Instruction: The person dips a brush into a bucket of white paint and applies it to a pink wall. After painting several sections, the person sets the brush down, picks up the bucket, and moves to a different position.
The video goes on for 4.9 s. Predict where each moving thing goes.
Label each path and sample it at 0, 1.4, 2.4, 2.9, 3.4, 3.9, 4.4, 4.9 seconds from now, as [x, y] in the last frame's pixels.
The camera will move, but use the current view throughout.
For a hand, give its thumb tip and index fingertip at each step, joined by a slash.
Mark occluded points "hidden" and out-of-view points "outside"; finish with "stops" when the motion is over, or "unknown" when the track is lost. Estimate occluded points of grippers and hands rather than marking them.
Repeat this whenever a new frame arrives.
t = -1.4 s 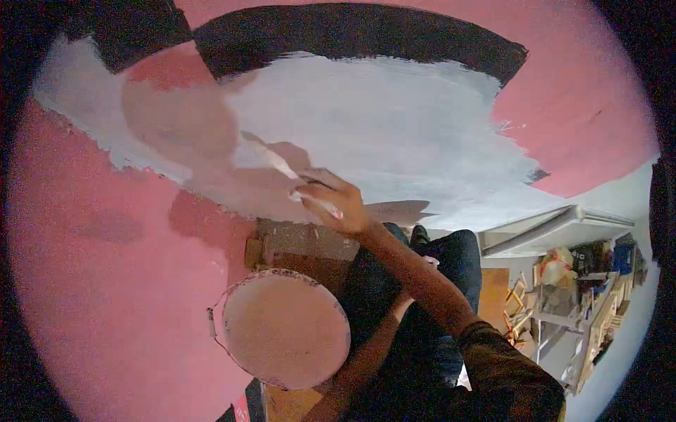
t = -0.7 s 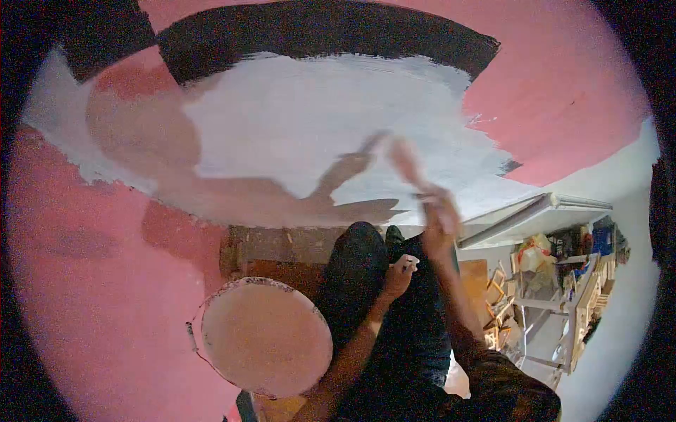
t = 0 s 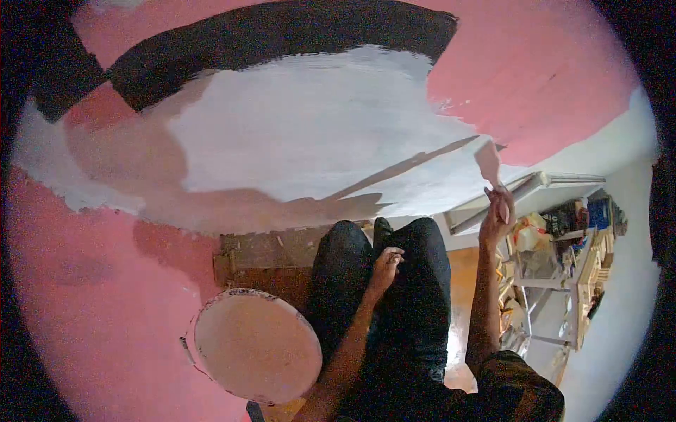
paint-covered flat paintbrush: [492, 175] [308, 193] [357, 192] [483, 193] [396, 182] [517, 199] [398, 191] [468, 180]
right hand: [491, 192]/[490, 187] [335, 218]/[329, 210] [376, 217]/[372, 208] [483, 204]/[483, 198] [416, 206]/[413, 198] [517, 212]/[515, 209] [418, 211]/[415, 207] [473, 198]/[472, 194]

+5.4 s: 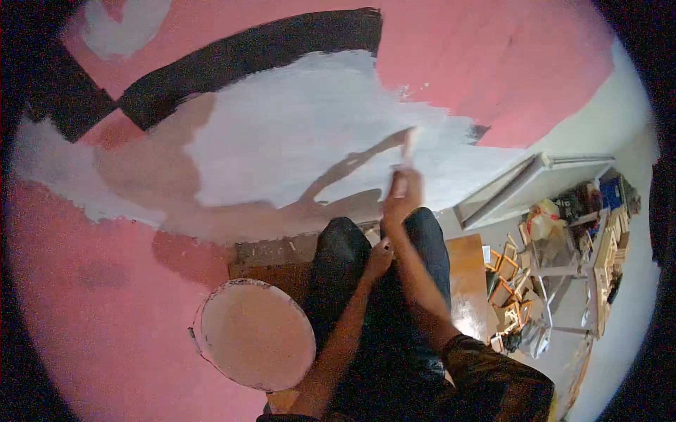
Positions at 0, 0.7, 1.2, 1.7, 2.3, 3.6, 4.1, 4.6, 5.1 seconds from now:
paint-covered flat paintbrush: [407, 158] [486, 166] [381, 199] [275, 351] [261, 367] [259, 330] [263, 328] [264, 332] [294, 314]
left hand: [394, 245]/[399, 243] [396, 243]/[401, 240] [390, 245]/[394, 240] [392, 256]/[396, 251] [388, 258]/[389, 250] [390, 252]/[391, 247] stops
right hand: [400, 175]/[399, 173] [484, 182]/[483, 179] [408, 214]/[403, 215] [280, 355]/[276, 344] [256, 374]/[252, 363] [259, 336]/[255, 323] [262, 332]/[260, 321] [265, 336]/[263, 324] [323, 313]/[322, 304]

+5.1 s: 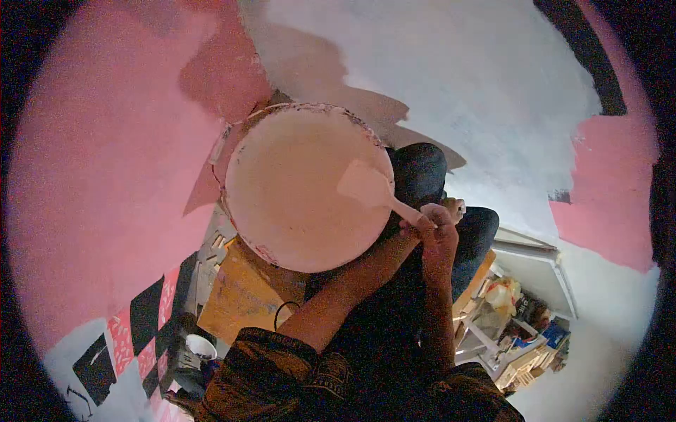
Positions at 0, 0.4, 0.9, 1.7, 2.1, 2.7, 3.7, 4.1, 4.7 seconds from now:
paint-covered flat paintbrush: [382, 196] [386, 201] [300, 217] [310, 211] [381, 211] [374, 222] stops
right hand: [420, 218]/[423, 209] [402, 233]/[406, 217] [324, 231]/[316, 214] [325, 216]/[322, 203] [403, 236]/[407, 217] [397, 255]/[399, 232] [396, 258]/[402, 233] [396, 261]/[400, 236] [394, 260]/[397, 237]

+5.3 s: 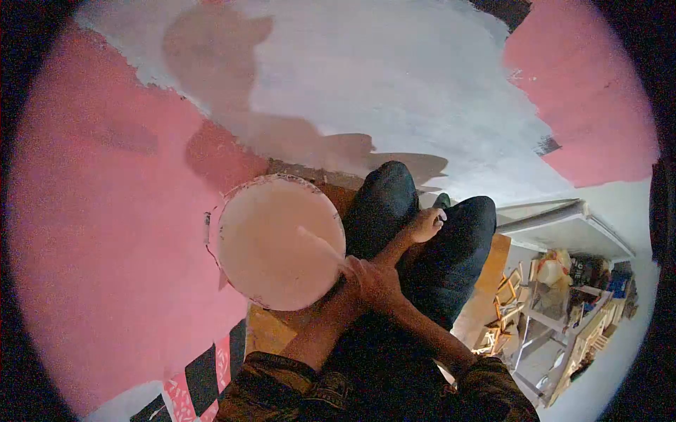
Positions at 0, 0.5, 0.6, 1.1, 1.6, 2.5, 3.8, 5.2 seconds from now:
paint-covered flat paintbrush: [328, 250] [329, 255] [330, 254] [334, 254] [492, 182] [503, 313] [501, 305] hidden
left hand: [440, 224]/[442, 219] [441, 222]/[443, 218] [442, 219]/[444, 215] [440, 221]/[443, 216] [436, 223]/[437, 217] [445, 209]/[442, 205] [432, 214]/[425, 209] [461, 209]/[449, 200]
right hand: [357, 280]/[349, 264] [350, 276]/[351, 261] [349, 274]/[352, 260] [352, 266]/[349, 263] [491, 208]/[480, 205] [497, 309]/[494, 314] [497, 308]/[495, 312] [491, 306]/[488, 310]

